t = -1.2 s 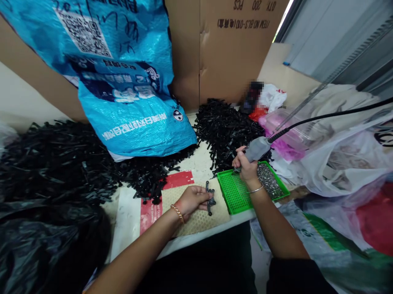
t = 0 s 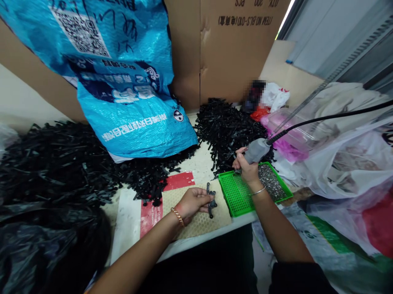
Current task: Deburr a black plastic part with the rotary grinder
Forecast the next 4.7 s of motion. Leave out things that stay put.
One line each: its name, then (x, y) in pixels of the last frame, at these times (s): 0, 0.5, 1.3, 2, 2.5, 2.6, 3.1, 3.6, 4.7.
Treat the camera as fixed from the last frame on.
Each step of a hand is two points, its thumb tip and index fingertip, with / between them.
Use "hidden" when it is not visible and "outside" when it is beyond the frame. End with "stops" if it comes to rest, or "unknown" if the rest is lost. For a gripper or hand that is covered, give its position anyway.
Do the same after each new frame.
grey corded rotary grinder: (254, 153) (256, 153) (248, 171) (247, 172) (249, 174) (248, 174) (248, 176) (248, 176) (236, 170)
right hand: (238, 154)/(239, 152) (243, 152)/(242, 148) (229, 168)/(228, 167) (228, 171)/(226, 169) (228, 173)/(227, 171) (227, 173)/(226, 171) (227, 175)/(226, 172) (227, 175)/(226, 172) (216, 174)/(215, 171)

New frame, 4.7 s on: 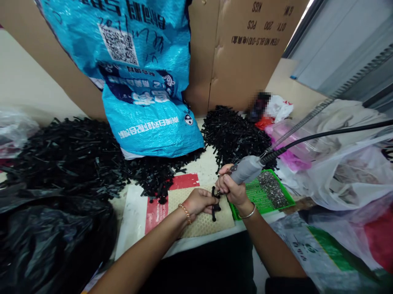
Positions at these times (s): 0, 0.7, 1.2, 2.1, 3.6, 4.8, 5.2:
grey corded rotary grinder: (243, 172) (242, 168) (237, 168) (265, 159) (261, 160) (260, 160) (286, 165)
right hand: (225, 175)/(223, 172) (223, 172)/(222, 171) (220, 176)/(218, 175) (249, 158)/(249, 157) (246, 159)/(246, 158) (244, 160)/(245, 160) (263, 160)/(260, 156)

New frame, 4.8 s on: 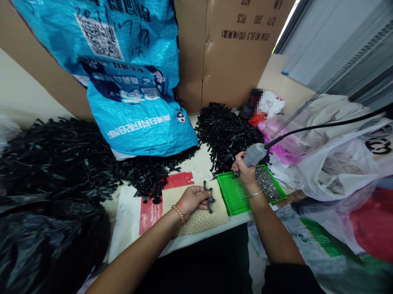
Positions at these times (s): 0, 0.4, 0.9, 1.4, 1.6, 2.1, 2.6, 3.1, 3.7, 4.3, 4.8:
grey corded rotary grinder: (252, 156) (276, 160) (250, 177) (248, 178) (248, 178) (246, 180) (247, 180) (242, 182) (263, 172) (258, 159) (255, 158)
right hand: (237, 157)/(238, 157) (253, 156)/(252, 152) (230, 176)/(229, 175) (229, 178)/(227, 176) (229, 178)/(226, 176) (227, 180)/(225, 178) (228, 181)/(226, 178) (221, 184)/(220, 182) (235, 174)/(232, 169) (242, 157)/(243, 156) (240, 157)/(241, 157)

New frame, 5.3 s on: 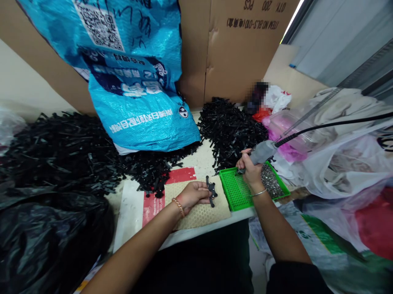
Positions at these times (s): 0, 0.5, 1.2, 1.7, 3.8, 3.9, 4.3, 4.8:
grey corded rotary grinder: (260, 154) (277, 157) (247, 166) (245, 169) (256, 151) (256, 151) hidden hidden
left hand: (216, 194)/(213, 190) (215, 195)/(213, 190) (215, 195)/(214, 190) (216, 195)/(214, 190) (101, 174)/(113, 170) (102, 173)/(113, 169) (115, 172)/(122, 162) (114, 174)/(119, 169)
right hand: (243, 153)/(244, 153) (255, 154)/(253, 152) (227, 166)/(226, 165) (225, 167)/(225, 166) (192, 202)/(190, 191) (184, 202)/(179, 191) (127, 186)/(117, 173) (159, 174)/(148, 164)

